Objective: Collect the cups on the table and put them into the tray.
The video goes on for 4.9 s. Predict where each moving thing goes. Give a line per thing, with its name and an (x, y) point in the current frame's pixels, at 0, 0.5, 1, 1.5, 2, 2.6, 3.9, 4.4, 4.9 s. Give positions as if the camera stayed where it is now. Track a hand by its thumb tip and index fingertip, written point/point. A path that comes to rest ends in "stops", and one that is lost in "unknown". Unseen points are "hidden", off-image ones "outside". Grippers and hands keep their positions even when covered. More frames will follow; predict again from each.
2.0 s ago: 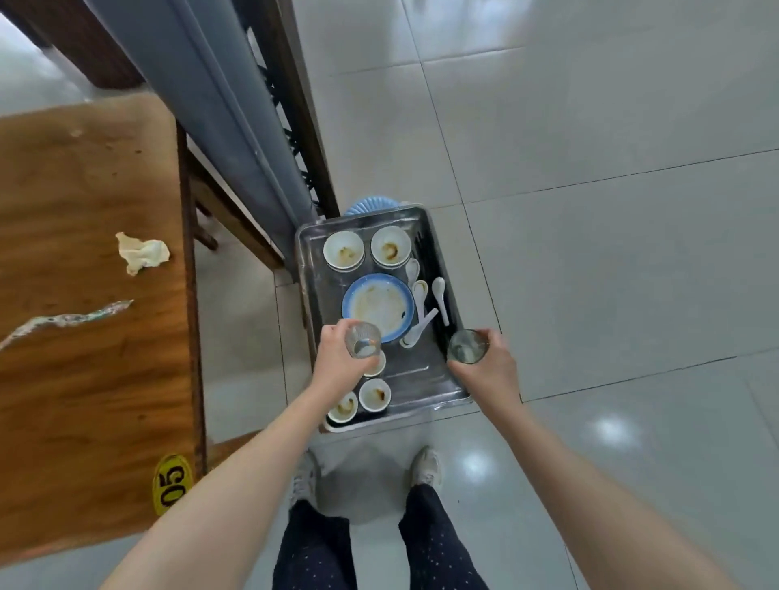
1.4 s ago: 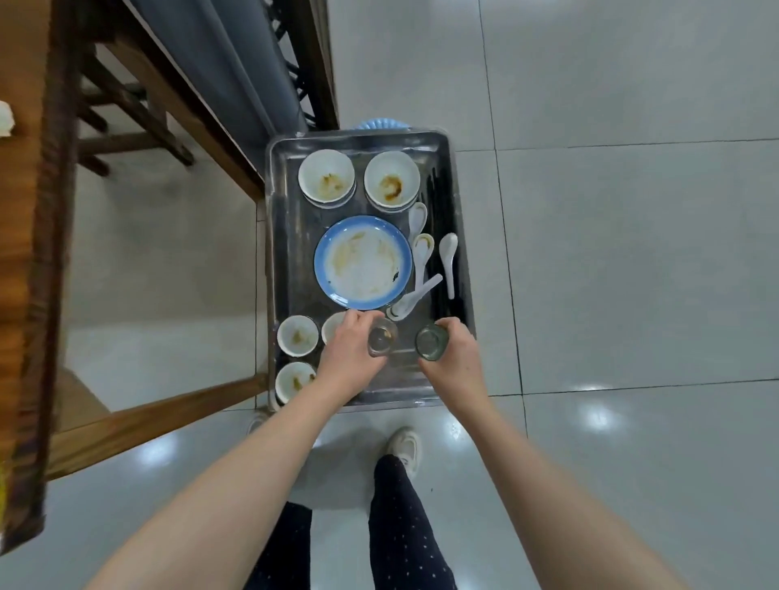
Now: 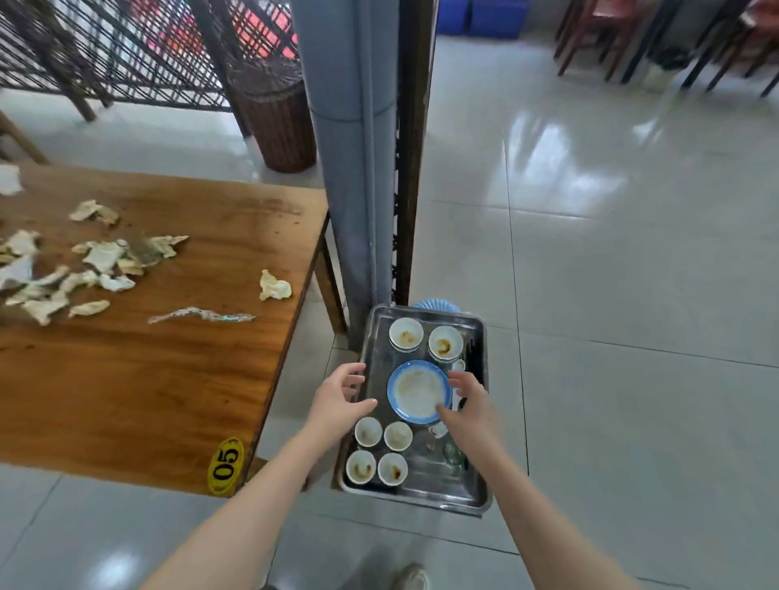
small greenish glass cup: (146, 253) (146, 253) (146, 253) (146, 253) (146, 253) (146, 253) (98, 228) outside outside
left hand: (377, 401)/(365, 367) (166, 389)/(156, 352) outside outside outside outside outside outside outside
right hand: (436, 407)/(444, 376) (275, 373)/(279, 335) (38, 398)/(42, 358) outside (13, 301)/(20, 274) (97, 272)/(108, 251) (68, 237)/(95, 214) outside outside

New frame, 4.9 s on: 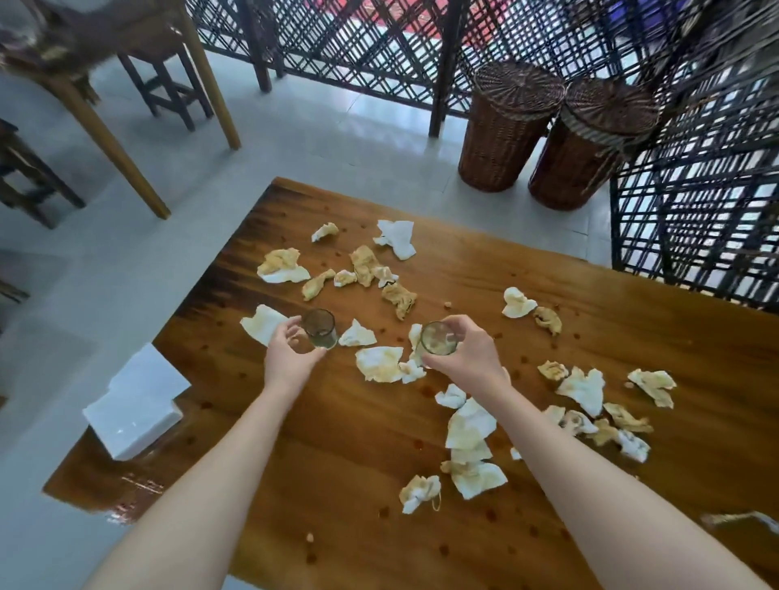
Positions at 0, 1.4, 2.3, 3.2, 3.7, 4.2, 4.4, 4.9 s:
small greenish glass cup: (438, 339) (746, 527) outside outside outside outside outside outside
small greenish glass cup: (319, 327) (582, 435) outside outside outside outside outside outside
left hand: (325, 345)/(301, 317) (622, 483)/(606, 433) outside outside outside outside outside outside
right hand: (418, 355)/(437, 324) (712, 541)/(755, 510) outside outside outside outside outside outside

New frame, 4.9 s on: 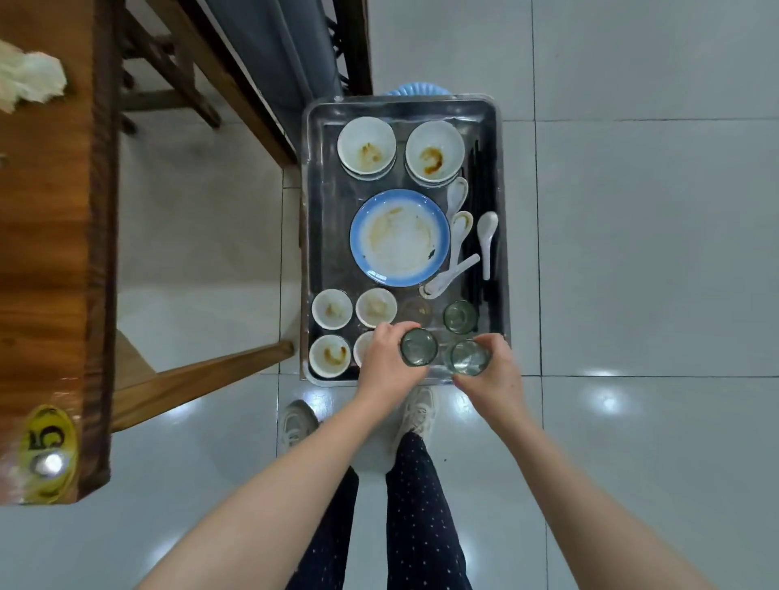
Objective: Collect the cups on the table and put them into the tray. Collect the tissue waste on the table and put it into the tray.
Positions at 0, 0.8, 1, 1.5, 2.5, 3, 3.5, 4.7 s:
crumpled yellowish tissue: (29, 75) (29, 75) (29, 75) (29, 75) (29, 75) (29, 75) (17, 67) outside
left hand: (428, 365)/(421, 327) (418, 374)/(413, 337) (407, 370)/(405, 329) (260, 284)/(252, 228) outside outside outside outside
right hand: (453, 377)/(468, 345) (458, 376)/(473, 341) (475, 365)/(488, 331) (412, 278)/(424, 225) outside outside outside/(4, 45) outside

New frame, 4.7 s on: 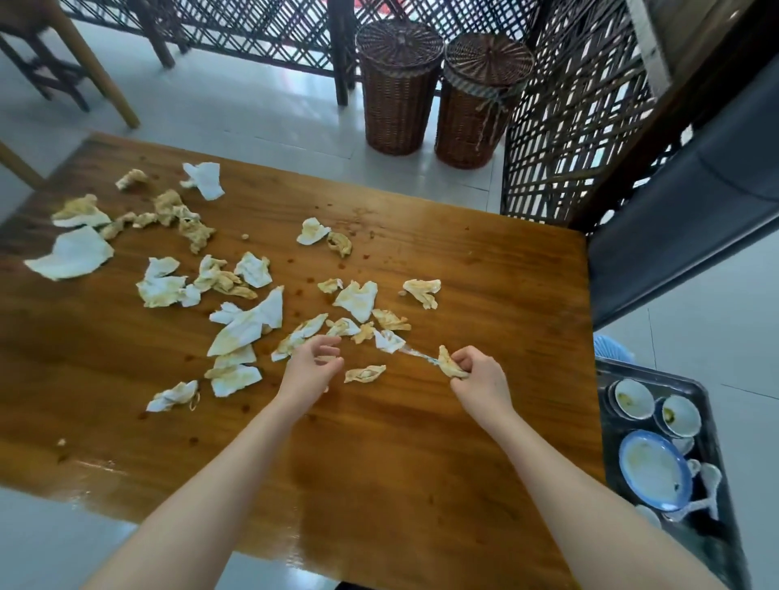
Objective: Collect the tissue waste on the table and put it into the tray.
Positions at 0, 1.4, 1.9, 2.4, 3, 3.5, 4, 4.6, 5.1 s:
crumpled yellowish tissue: (449, 362) (468, 310) (509, 340) (543, 335) (600, 382) (580, 386) (593, 393) (700, 470) (691, 467)
thin plastic chopstick wrapper: (416, 354) (439, 304) (480, 329) (515, 319) (574, 355) (556, 365) (586, 391) (729, 469) (732, 484)
bunch of brown-stained tissues: (379, 339) (357, 341) (383, 365) (422, 301) (428, 305) (454, 326) (517, 364) (650, 441) (657, 456)
left hand: (343, 354)/(342, 337) (367, 382)/(357, 320) (374, 367)/(390, 350) (413, 303)/(423, 289) (421, 300)/(431, 295) (442, 322)/(458, 315) (527, 374)/(541, 359) (694, 443)/(706, 447) (711, 481)/(725, 428)
right hand: (451, 380)/(447, 360) (464, 324)/(466, 294) (501, 351)/(509, 321) (535, 339)/(545, 313) (590, 383)/(604, 359) (579, 395)/(592, 370) (628, 422)/(637, 390) (771, 505)/(774, 477) (756, 495)/outside

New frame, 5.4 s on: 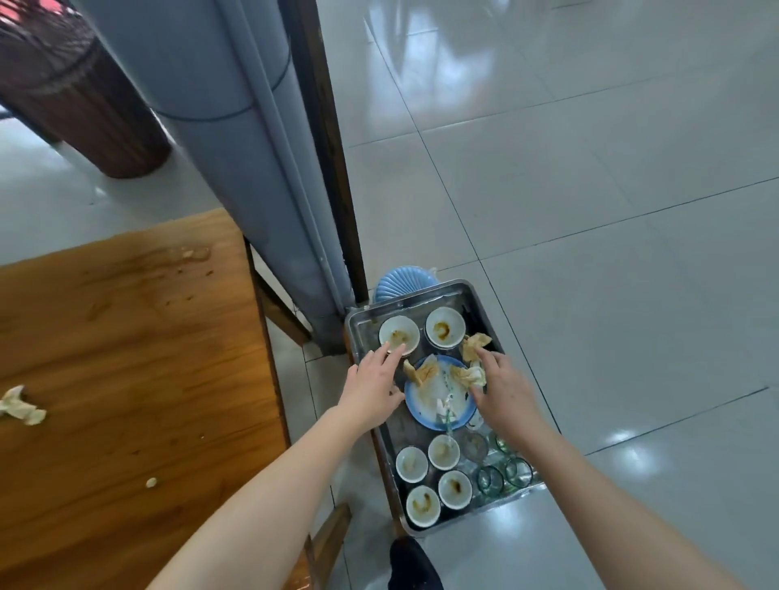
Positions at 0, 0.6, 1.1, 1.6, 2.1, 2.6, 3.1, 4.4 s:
bunch of twisted stained tissues: outside outside outside outside outside outside outside (16, 396)
left hand: (402, 391)/(401, 341) (221, 420)/(214, 373) outside outside outside outside outside outside
right hand: (470, 381)/(479, 343) (318, 407)/(314, 365) (97, 476)/(84, 430) outside outside outside outside outside

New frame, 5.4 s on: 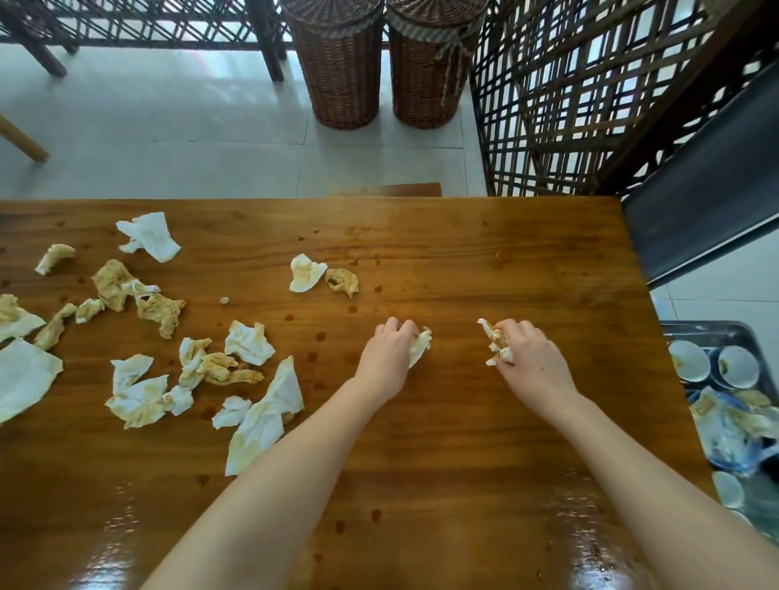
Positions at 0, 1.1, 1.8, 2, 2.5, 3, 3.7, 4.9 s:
bunch of twisted stained tissues: (494, 343) (506, 385) (625, 486) (708, 520) outside outside outside hidden
white stained tissue wad: (419, 347) (422, 361) (531, 451) (607, 483) outside outside outside hidden
left hand: (400, 353)/(415, 329) (409, 366)/(418, 351) (514, 456)/(531, 432) (594, 491)/(617, 454) outside outside outside (725, 515)/(684, 465)
right hand: (497, 353)/(495, 329) (504, 403)/(507, 375) (635, 515)/(642, 482) (729, 556)/(734, 524) outside outside outside outside/(758, 423)

